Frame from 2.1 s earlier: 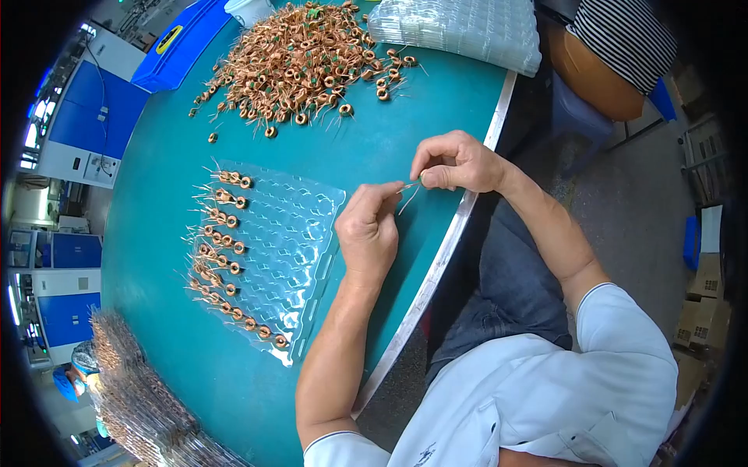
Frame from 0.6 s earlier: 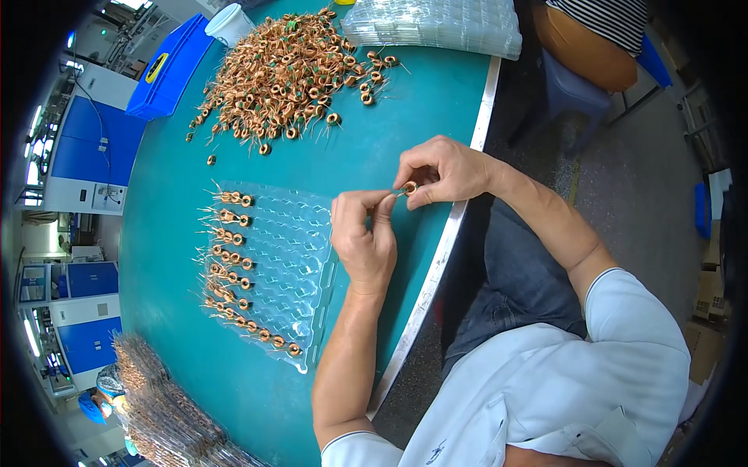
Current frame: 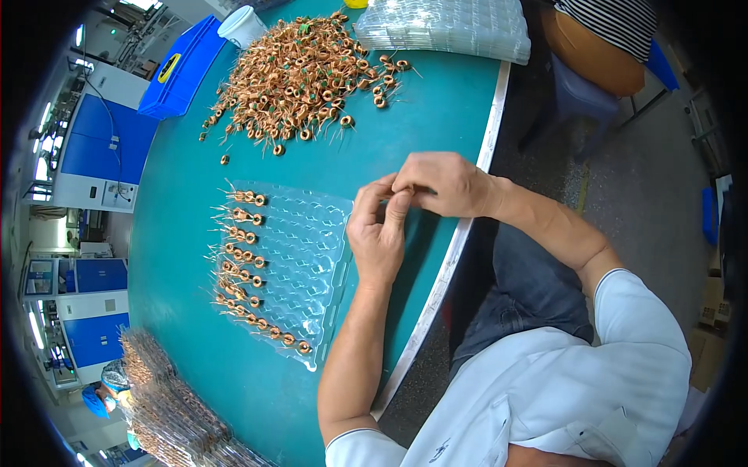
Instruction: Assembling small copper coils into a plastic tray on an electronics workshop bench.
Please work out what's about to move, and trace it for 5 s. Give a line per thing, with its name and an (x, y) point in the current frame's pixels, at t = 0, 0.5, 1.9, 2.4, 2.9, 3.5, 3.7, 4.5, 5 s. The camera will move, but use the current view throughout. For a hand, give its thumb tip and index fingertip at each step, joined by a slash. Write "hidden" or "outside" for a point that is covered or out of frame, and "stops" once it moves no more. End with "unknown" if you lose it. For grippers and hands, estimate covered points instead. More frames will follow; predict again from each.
copper wire coil: (409, 190) (405, 197) (402, 190) (310, 177) (270, 234) (265, 241) stops
copper wire coil: (346, 120) (346, 120) (346, 120) (346, 120) (346, 120) (335, 119) (336, 116) (387, 178) (387, 179)
left hand: (407, 189)/(397, 177) (415, 199)/(405, 194) (411, 192)/(400, 195) (409, 191)/(400, 183) (401, 191)/(398, 181) (401, 194)/(399, 190) (401, 194)/(399, 190) (380, 183)/(384, 184) (372, 189)/(380, 191)
right hand: (404, 204)/(403, 187) (392, 188)/(383, 178) (399, 183)/(403, 182) (286, 168)/(292, 169) (242, 240)/(246, 235) (342, 128)/(334, 117) (351, 120)/(338, 114) (389, 195)/(379, 175) (387, 192)/(387, 177)

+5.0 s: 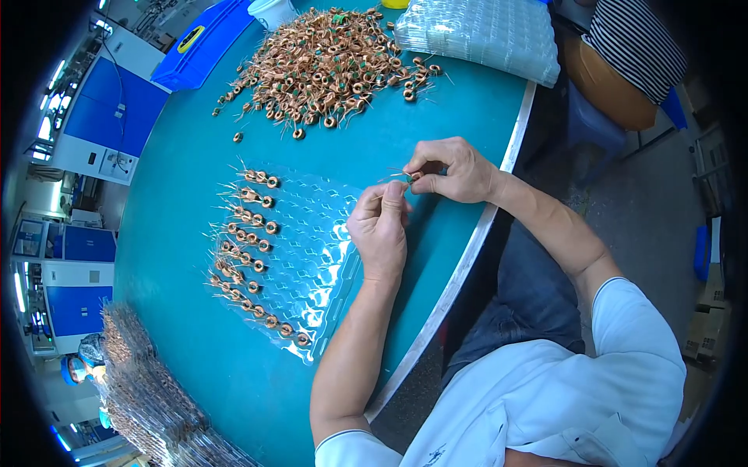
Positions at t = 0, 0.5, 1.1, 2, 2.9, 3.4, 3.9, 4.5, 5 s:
copper wire coil: (415, 177) (414, 185) (420, 179) (422, 148) (409, 164) (414, 180) (419, 156) (405, 184) (418, 190)
left hand: (399, 185)/(406, 189) (405, 189)/(407, 186) (420, 185)/(418, 187) (413, 184)/(397, 162) (405, 179)/(406, 183) (402, 182)/(400, 190) (424, 183)/(409, 168) (417, 183)/(415, 172) (430, 190)/(424, 183)
right hand: (412, 190)/(414, 176) (421, 198)/(420, 183) (430, 187)/(421, 175) (435, 136)/(422, 146) (421, 173)/(415, 156) (425, 191)/(427, 173) (430, 159)/(427, 146) (430, 191)/(423, 176) (424, 169)/(422, 168)

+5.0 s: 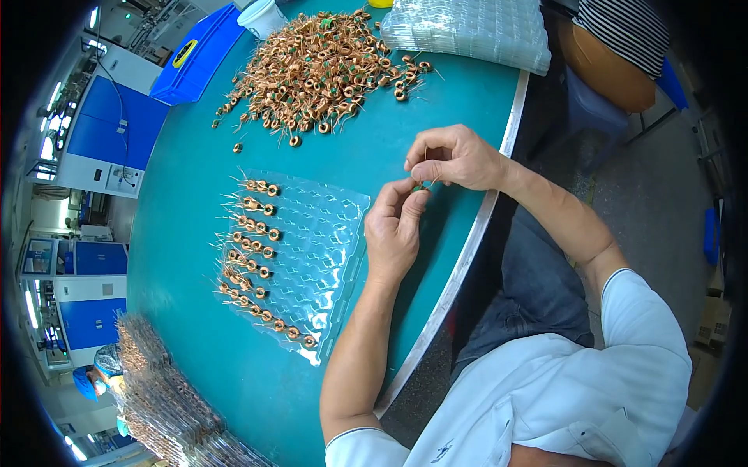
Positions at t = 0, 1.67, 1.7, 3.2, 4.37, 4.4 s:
copper wire coil: (420, 189) (290, 201) stops
copper wire coil: (400, 95) (400, 95) (400, 95) (454, 148) stops
left hand: (423, 191)/(418, 184) (397, 193)/(398, 184) (396, 193)/(397, 184) (446, 174)/(419, 150) (451, 152)/(446, 142) (452, 151)/(446, 140)
right hand: (414, 171)/(412, 170) (293, 179)/(296, 172) (305, 167)/(307, 159) (472, 144)/(464, 141) (465, 134)/(456, 132) (466, 133)/(456, 130)

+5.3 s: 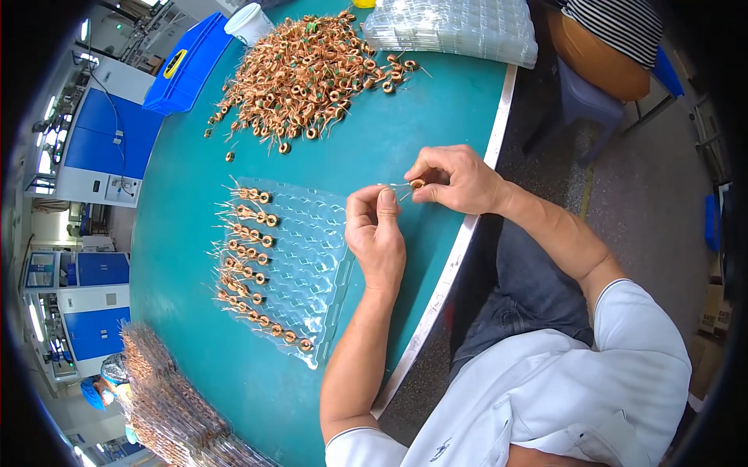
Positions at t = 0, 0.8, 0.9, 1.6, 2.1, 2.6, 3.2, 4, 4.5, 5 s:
copper wire coil: (416, 184) (412, 191) (414, 192) (394, 184) (351, 162) (293, 191) stops
copper wire coil: (387, 86) (387, 86) (387, 86) (387, 86) (387, 86) (387, 86) (378, 116) (409, 167) hidden hidden
left hand: (387, 191)/(387, 193) (420, 191)/(414, 184) (423, 192)/(417, 186) (402, 182)/(397, 177) (393, 178)/(384, 165) (399, 181)/(397, 172) (394, 182)/(391, 173) (392, 174)/(397, 183) (368, 190)/(356, 176) (408, 195)/(405, 188)
right hand: (416, 202)/(415, 184) (413, 172)/(406, 170) (413, 175)/(407, 174) (437, 93)/(433, 96) (343, 148)/(350, 153) (283, 178)/(285, 171) (368, 126)/(356, 116) (406, 175)/(400, 167) (393, 193)/(391, 184) (428, 207)/(431, 199)

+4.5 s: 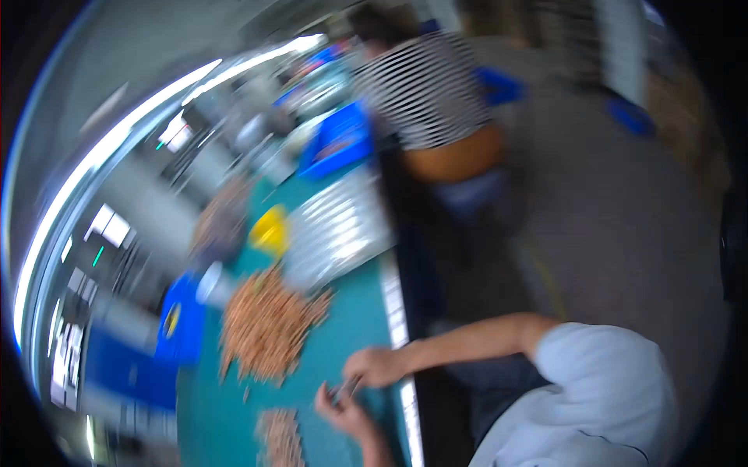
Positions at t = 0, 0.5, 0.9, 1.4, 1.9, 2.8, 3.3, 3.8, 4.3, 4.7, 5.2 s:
copper wire coil: hidden hidden hidden hidden (429, 361) (411, 362) (418, 360) (385, 373) (319, 449) (322, 466) (319, 465)
left hand: (341, 391)/(329, 385) (374, 378)/(370, 375) (399, 370)/(394, 363) (412, 367)/(408, 361) (423, 364)/(426, 365) (414, 366)/(406, 356) (422, 363)/(421, 362) (385, 372)/(386, 365) (421, 393)/(414, 386) (420, 390)/(417, 383) (412, 394)/(410, 389)
right hand: (360, 385)/(355, 380) (392, 379)/(393, 371) (404, 359)/(413, 352) (416, 359)/(413, 359) (440, 369)/(438, 358) (413, 368)/(406, 359) (405, 356)/(405, 357) (380, 368)/(383, 367) (311, 449)/(315, 446) (310, 462)/(311, 456) (307, 330)/(298, 320)

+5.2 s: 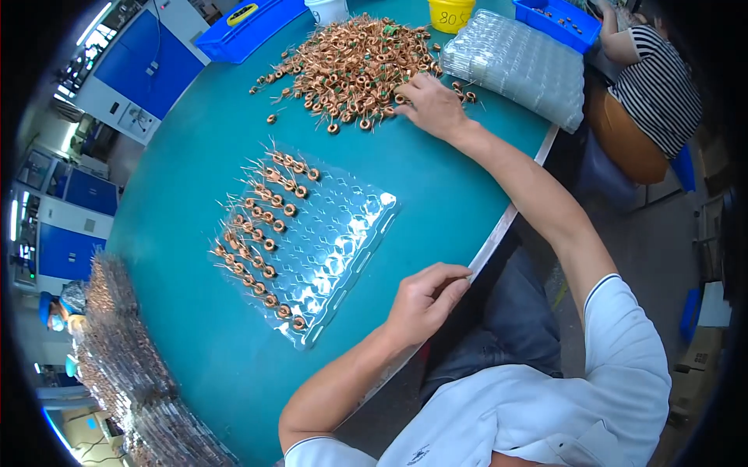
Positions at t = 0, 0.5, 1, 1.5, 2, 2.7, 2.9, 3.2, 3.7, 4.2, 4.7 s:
copper wire coil: (399, 100) (417, 133) (441, 190) (451, 192) (453, 192) (460, 178) (458, 180) (455, 178) (453, 184) (467, 166) (452, 201)
left hand: (466, 282)/(467, 273) (422, 200)/(404, 177) (439, 204)/(437, 206) (444, 206)/(445, 207) (439, 217)/(441, 212) (450, 194)/(449, 192) (445, 193)/(448, 195) (430, 194)/(434, 197) (436, 195)/(433, 195) (440, 197)/(416, 169) (440, 212)/(443, 204)
right hand: (399, 108)/(400, 90) (421, 134)/(414, 140) (444, 198)/(429, 187) (450, 210)/(442, 190) (454, 210)/(446, 190) (457, 196)/(453, 171) (455, 200)/(452, 175) (449, 197)/(451, 175) (447, 201)/(449, 180) (462, 164)/(462, 157) (452, 218)/(448, 199)

